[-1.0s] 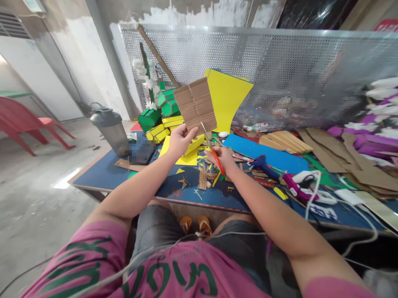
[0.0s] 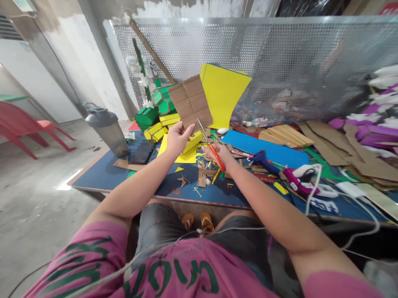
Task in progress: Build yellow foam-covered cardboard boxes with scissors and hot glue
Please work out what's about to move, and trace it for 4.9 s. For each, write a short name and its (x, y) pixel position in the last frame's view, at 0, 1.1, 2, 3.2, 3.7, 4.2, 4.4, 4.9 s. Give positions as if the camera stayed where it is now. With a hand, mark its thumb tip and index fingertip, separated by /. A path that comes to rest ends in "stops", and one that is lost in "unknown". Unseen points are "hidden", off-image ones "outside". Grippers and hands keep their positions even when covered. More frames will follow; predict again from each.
orange-handled scissors: (211, 147) (211, 148) (210, 148) (231, 162) stops
wide brown cardboard strip: hidden hidden hidden (211, 137) (211, 143) (202, 148) (203, 148) (214, 135)
narrow brown cardboard strip: hidden hidden hidden (184, 126) (183, 127) (190, 131) (191, 133) (186, 130)
left hand: (196, 124)/(190, 131) (196, 124)/(189, 133) (196, 123)/(191, 130) (202, 146)/(203, 138) (190, 141)/(183, 133) (196, 143)/(191, 134) (196, 146)/(193, 133) (196, 143)/(192, 137)
right hand: (199, 149)/(211, 155) (199, 148)/(211, 157) (202, 147)/(215, 157) (216, 139)/(218, 137) (217, 142)/(217, 138) (205, 146)/(209, 143) (205, 146)/(210, 144) (216, 140)/(218, 140)

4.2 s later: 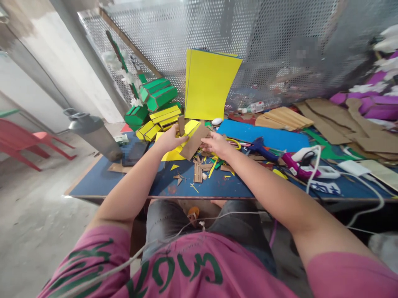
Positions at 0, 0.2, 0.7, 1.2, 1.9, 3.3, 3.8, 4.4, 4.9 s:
wide brown cardboard strip: (195, 142) (197, 142) (204, 128) (202, 132) (206, 133) (209, 139) (207, 140) stops
narrow brown cardboard strip: (182, 126) (182, 127) (177, 125) (173, 128) (186, 137) (189, 141) (186, 135) (185, 133) (184, 133)
yellow foam-covered box: (190, 135) (189, 137) (184, 134) (179, 127) (191, 131) (195, 137) (196, 140) (193, 146) (193, 145)
left hand: (189, 138)/(184, 129) (189, 140)/(185, 128) (188, 138)/(185, 131) (188, 129)/(185, 123) (202, 147)/(192, 124) (204, 154)/(197, 125) (202, 149)/(203, 139) (200, 146)/(201, 144) (200, 147)/(201, 143)
right hand: (199, 139)/(202, 135) (198, 140)/(204, 136) (207, 133)/(209, 132) (205, 133)/(206, 132) (208, 124)/(214, 126) (212, 121)/(215, 120) (211, 123)/(215, 122) (210, 127)/(212, 125) (210, 127)/(212, 123)

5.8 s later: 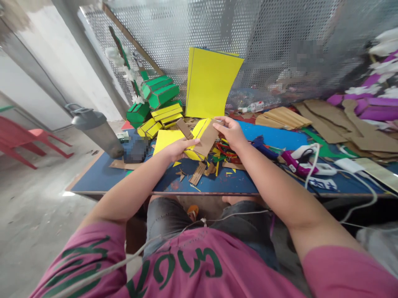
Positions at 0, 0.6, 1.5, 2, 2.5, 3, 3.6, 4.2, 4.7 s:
wide brown cardboard strip: (208, 138) (212, 135) (210, 135) (212, 137) (213, 139) (213, 151) (210, 155) stops
narrow brown cardboard strip: (185, 129) (182, 130) (185, 131) (187, 134) (188, 135) (175, 127) (177, 126) stops
yellow foam-covered box: (200, 139) (199, 132) (199, 133) (200, 134) (202, 134) (191, 123) (194, 129) stops
dark blue hot glue gun: (259, 145) (259, 145) (259, 145) (259, 145) (259, 145) (259, 145) (259, 146) (220, 137) (217, 141)
left hand: (201, 141)/(200, 140) (201, 140)/(201, 134) (203, 142)/(201, 134) (205, 147)/(202, 132) (205, 149)/(201, 130) (194, 130)/(193, 126) stops
right hand: (212, 125)/(214, 120) (209, 129)/(213, 117) (207, 131)/(213, 115) (213, 121)/(215, 120) (215, 121)/(216, 119) (210, 130)/(213, 124) (261, 153)/(269, 150) (221, 144)/(221, 151) (214, 149)/(222, 157)

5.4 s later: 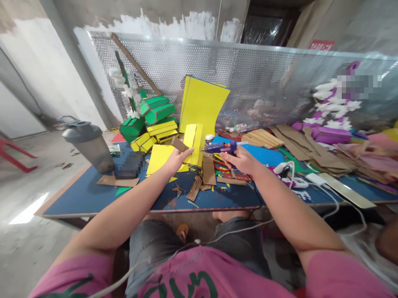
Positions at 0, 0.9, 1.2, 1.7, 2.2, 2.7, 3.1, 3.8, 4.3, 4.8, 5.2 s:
dark blue hot glue gun: (224, 148) (226, 137) (226, 133) (228, 129) (229, 129) (226, 142) (224, 145) (221, 154) (228, 137) stops
right hand: (218, 154)/(226, 163) (220, 141)/(228, 152) (222, 138)/(229, 150) (223, 132)/(230, 146) (223, 134)/(230, 145) (221, 147)/(223, 155) (218, 151)/(222, 158) (216, 162)/(222, 167) (221, 142)/(220, 152) (223, 140)/(223, 151) (221, 143)/(225, 154)

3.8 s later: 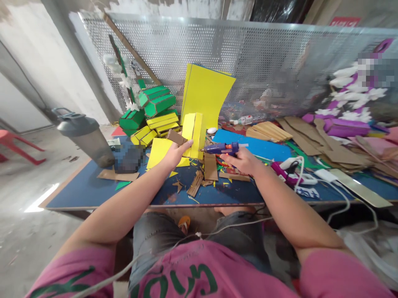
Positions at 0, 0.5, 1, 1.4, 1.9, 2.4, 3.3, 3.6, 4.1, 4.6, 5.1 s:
wide brown cardboard strip: (210, 166) (210, 166) (210, 166) (210, 166) (210, 166) (210, 166) (210, 167) (214, 166) (218, 163) (223, 147) (223, 148)
narrow brown cardboard strip: (177, 138) (178, 140) (179, 140) (179, 140) (177, 139) (175, 137) (177, 138) (176, 138) (177, 139) (186, 145) (189, 148)
yellow foam-covered box: (194, 137) (196, 138) (197, 138) (197, 139) (195, 137) (193, 135) (194, 137) (192, 136) (194, 137) (202, 143) (205, 143)
dark blue hot glue gun: (224, 149) (231, 130) (233, 128) (231, 130) (232, 137) (248, 148) (254, 152) stops
left hand: (193, 140)/(190, 132) (194, 142)/(190, 133) (195, 142)/(191, 134) (196, 143)/(193, 133) (194, 141)/(190, 132) (191, 139)/(191, 134) (194, 141)/(191, 133) (191, 140)/(188, 133) (193, 142)/(189, 133) (205, 151)/(197, 136) (209, 159)/(196, 135)
right hand: (218, 157)/(225, 162) (224, 135)/(223, 146) (226, 134)/(226, 145) (224, 136)/(228, 149) (226, 144)/(226, 153) (246, 154)/(252, 147) (204, 171)/(211, 153) (212, 161)/(214, 148) (214, 161)/(208, 150) (218, 142)/(215, 135) (216, 143)/(214, 135)

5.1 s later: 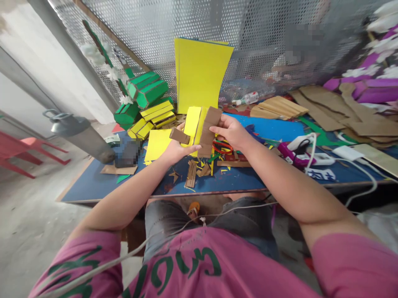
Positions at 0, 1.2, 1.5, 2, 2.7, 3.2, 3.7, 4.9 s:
wide brown cardboard strip: (210, 132) (212, 136) (215, 136) (217, 137) (217, 143) (219, 145) (218, 145) hidden
narrow brown cardboard strip: (180, 137) (187, 145) (187, 147) (188, 147) (183, 157) (182, 157) (182, 157) (180, 161)
yellow foam-covered box: (197, 130) (198, 130) (201, 131) (202, 132) (205, 133) (206, 132) (205, 130) (200, 128)
left hand: (201, 146)/(189, 122) (204, 152)/(190, 118) (204, 155)/(190, 118) (204, 157)/(192, 118) (200, 163)/(193, 120) (202, 163)/(190, 118) (203, 162)/(187, 117) (199, 152)/(187, 117)
right hand: (207, 128)/(207, 119) (215, 120)/(212, 110) (218, 115)/(214, 113) (219, 116)/(218, 110) (218, 136)/(213, 112) (214, 142)/(213, 114) (212, 144)/(211, 113) (205, 154)/(217, 113)

